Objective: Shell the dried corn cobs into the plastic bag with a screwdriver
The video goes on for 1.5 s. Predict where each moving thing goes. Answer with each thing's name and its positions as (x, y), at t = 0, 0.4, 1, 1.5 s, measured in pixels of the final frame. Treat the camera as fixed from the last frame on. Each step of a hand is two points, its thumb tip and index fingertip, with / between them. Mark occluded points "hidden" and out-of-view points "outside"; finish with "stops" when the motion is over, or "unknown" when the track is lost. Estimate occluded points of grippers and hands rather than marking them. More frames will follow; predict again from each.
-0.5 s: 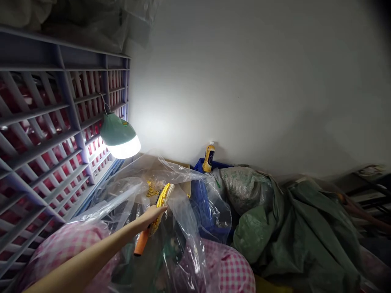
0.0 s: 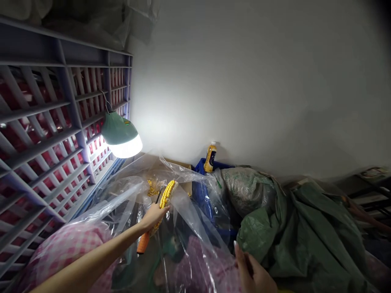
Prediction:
yellow dried corn cob: (164, 202) (166, 199) (170, 195) (171, 192)
orange-handled screwdriver: (148, 228) (149, 226) (150, 224) (153, 216)
right hand: (231, 242)/(225, 254) (174, 204)/(174, 202) (178, 198)/(176, 197) (171, 187)/(171, 192)

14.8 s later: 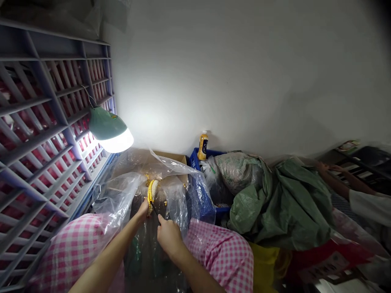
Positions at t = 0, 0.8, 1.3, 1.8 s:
right hand: (161, 226)/(159, 215) (161, 232)/(161, 218) (162, 235)/(160, 221) (162, 236)/(160, 220)

